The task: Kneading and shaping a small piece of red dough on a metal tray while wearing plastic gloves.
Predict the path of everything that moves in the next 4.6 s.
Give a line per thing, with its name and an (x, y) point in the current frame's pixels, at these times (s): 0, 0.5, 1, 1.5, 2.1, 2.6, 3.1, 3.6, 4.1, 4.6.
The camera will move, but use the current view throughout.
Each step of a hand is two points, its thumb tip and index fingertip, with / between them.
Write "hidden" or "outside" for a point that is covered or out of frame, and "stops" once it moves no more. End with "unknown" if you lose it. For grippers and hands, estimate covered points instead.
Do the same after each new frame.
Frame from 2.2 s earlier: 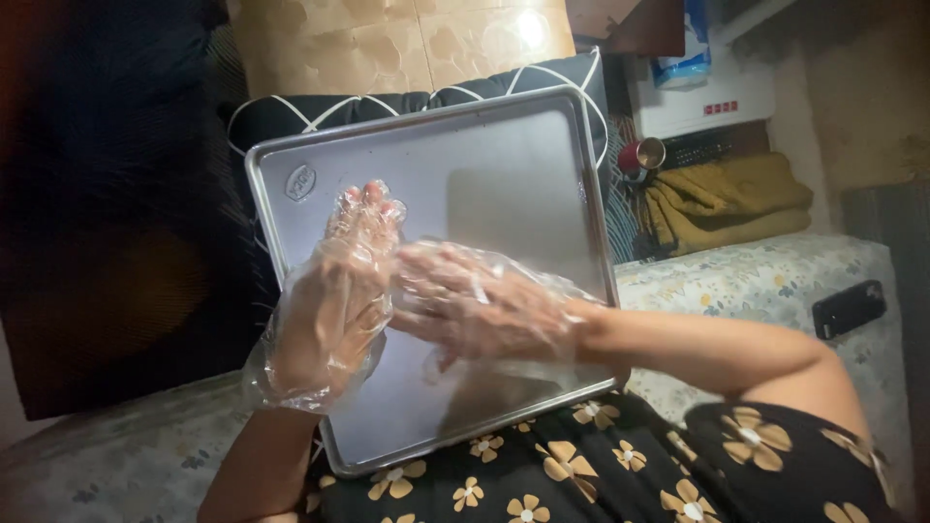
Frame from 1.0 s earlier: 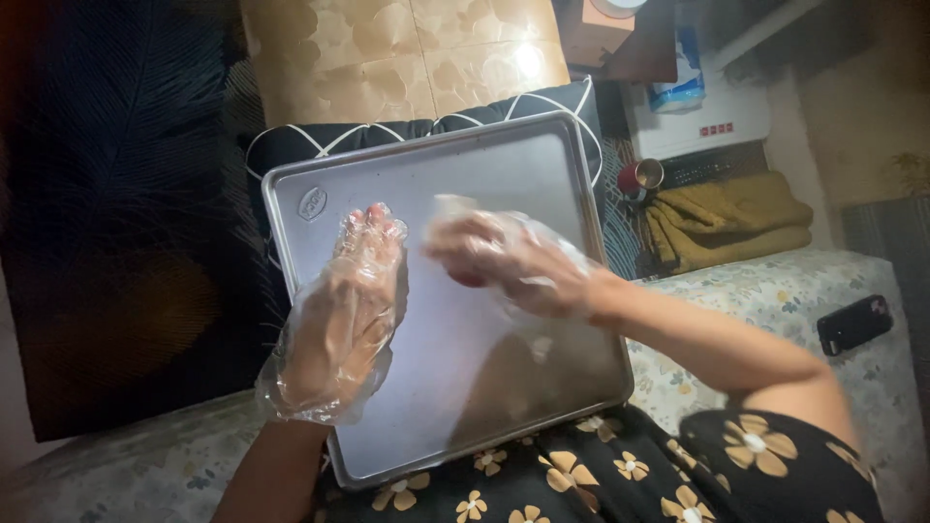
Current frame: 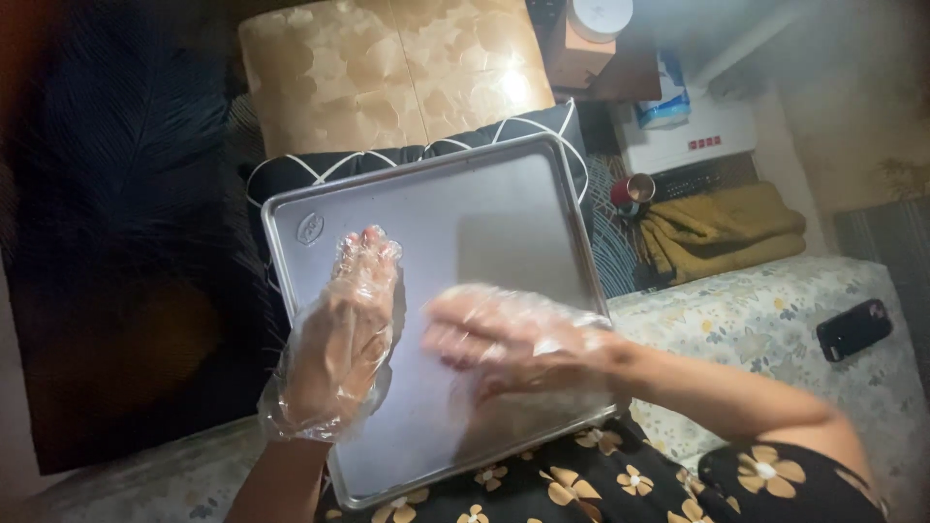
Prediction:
red dough ball: (462, 353) (454, 294) hidden hidden (465, 353) (465, 295) (452, 298) (441, 302) (444, 304) (448, 306)
left hand: (395, 307)/(388, 269) (350, 300)/(387, 253) (367, 318)/(368, 295) (355, 305)/(379, 273) (378, 326)/(379, 288) (389, 314)/(371, 280) (343, 304)/(377, 243) (394, 286)/(409, 246) (491, 300)/(478, 310) (438, 312)/(436, 258)
right hand: (470, 391)/(428, 325) (476, 307)/(454, 275) (437, 311)/(387, 307) (418, 381)/(402, 375) (467, 383)/(441, 361) (487, 313)/(451, 267) (421, 359)/(384, 333) (520, 319)/(483, 286) (516, 308)/(489, 287) (465, 366)/(440, 299)

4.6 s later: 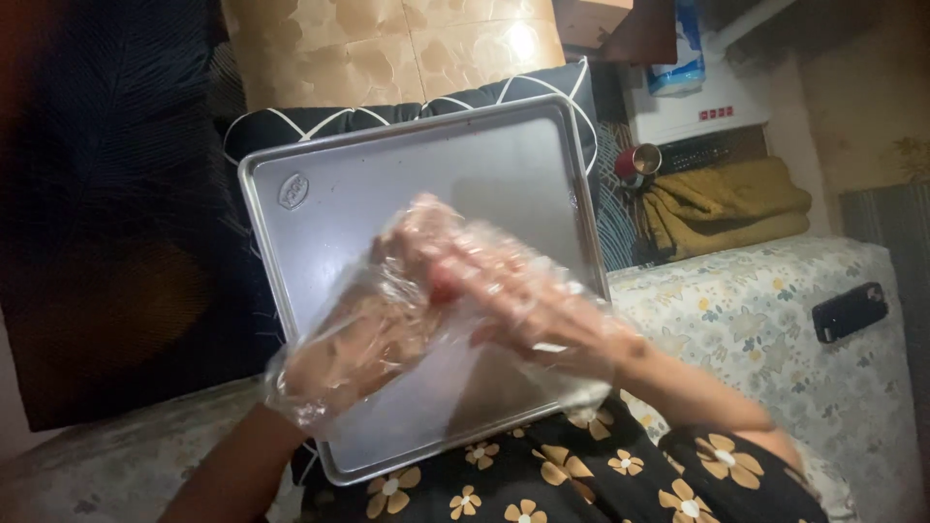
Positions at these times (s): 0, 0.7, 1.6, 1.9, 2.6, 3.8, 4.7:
left hand: (433, 287)/(431, 230) (373, 266)/(370, 196) (393, 280)/(385, 234) (400, 265)/(394, 209) (330, 256)/(358, 201) (319, 260)/(359, 203) (300, 287)/(341, 222)
right hand: (460, 347)/(435, 275) (424, 299)/(402, 265) (434, 269)/(416, 254) (443, 307)/(438, 292) (476, 299)/(441, 251) (432, 265)/(402, 265) (428, 281)/(389, 265)

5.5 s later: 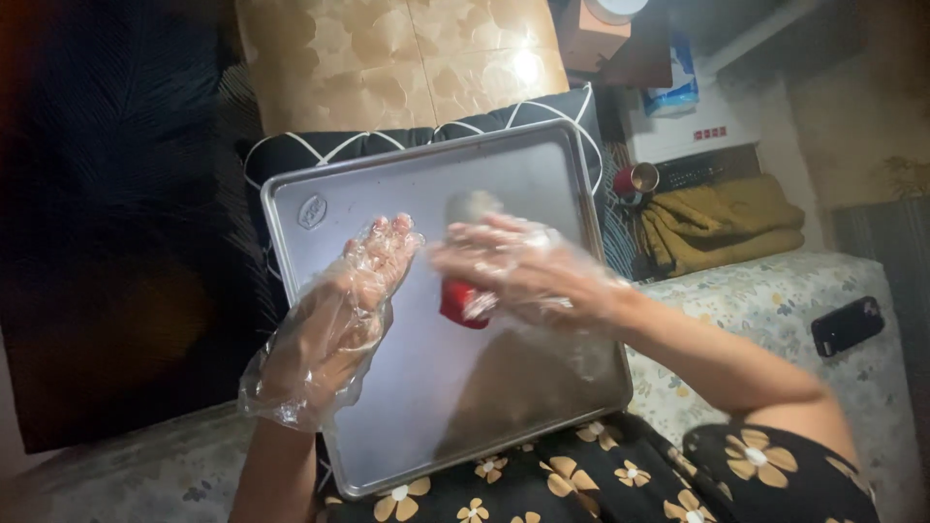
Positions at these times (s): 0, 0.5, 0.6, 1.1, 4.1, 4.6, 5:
left hand: (317, 328)/(367, 240) (347, 291)/(378, 239) (344, 291)/(379, 235) (350, 299)/(383, 236) (350, 299)/(373, 232) (375, 309)/(396, 289) (502, 269)/(520, 254)
right hand: (493, 277)/(432, 263) (422, 339)/(390, 329) (433, 344)/(392, 302) (431, 352)/(415, 332) (434, 365)/(410, 328) (516, 281)/(461, 240) (531, 276)/(508, 213)

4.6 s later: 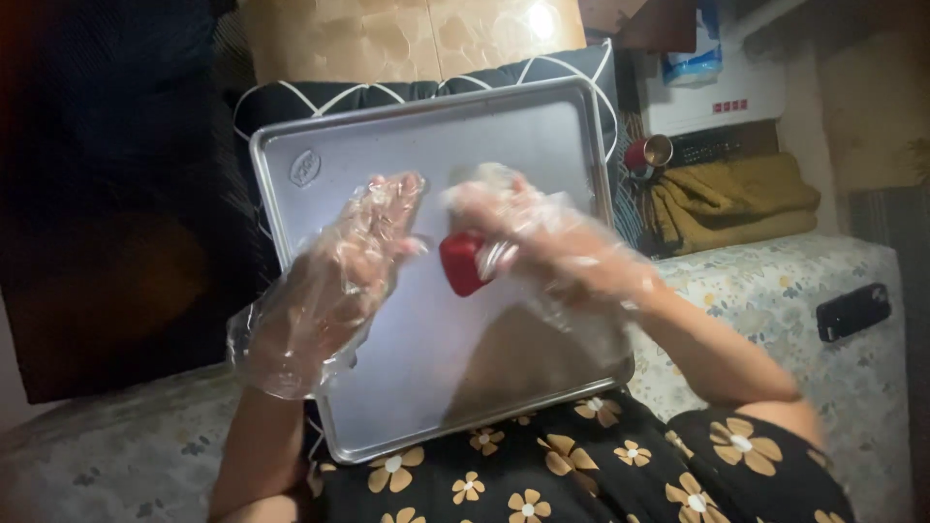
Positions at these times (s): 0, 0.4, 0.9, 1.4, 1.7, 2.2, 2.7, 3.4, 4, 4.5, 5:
red dough ball: (465, 261) (468, 258) (473, 254) (471, 252) (471, 251) (446, 261) (427, 259) (439, 255) (450, 267) (461, 279) (461, 282)
left hand: (369, 269)/(392, 250) (505, 235)/(525, 220) (498, 275)/(503, 223) (511, 261)/(477, 230) (495, 294)/(489, 252) (454, 255)/(436, 248) (405, 276)/(408, 253) (374, 216)/(342, 198) (393, 271)/(368, 233) (411, 269)/(371, 217) (404, 270)/(373, 211)
right hand: (519, 249)/(463, 202) (536, 243)/(515, 173) (555, 237)/(515, 185) (532, 228)/(502, 180) (531, 228)/(505, 183) (470, 201)/(450, 176) (487, 268)/(450, 239) (463, 262)/(457, 208) (411, 342)/(375, 269) (449, 283)/(409, 247) (438, 331)/(418, 282)

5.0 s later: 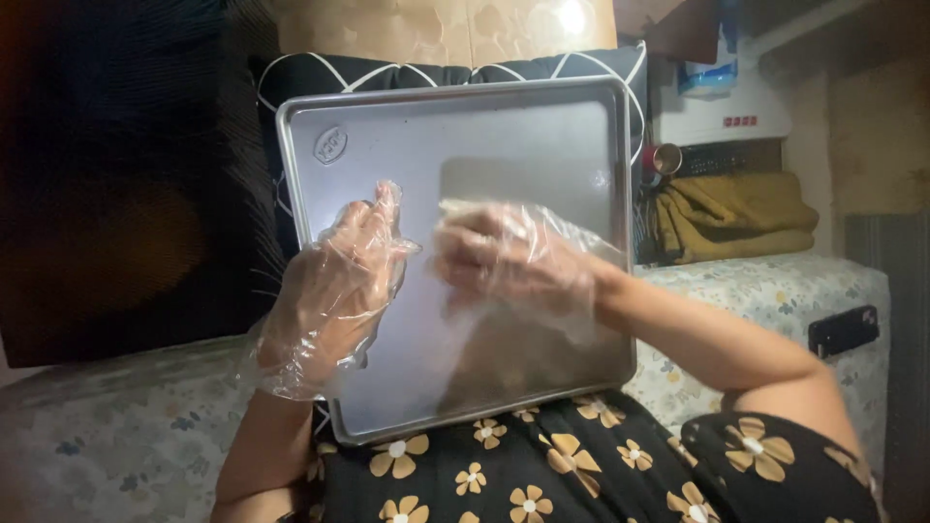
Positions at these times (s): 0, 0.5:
right hand: (453, 320)/(436, 268) (455, 285)/(423, 244)

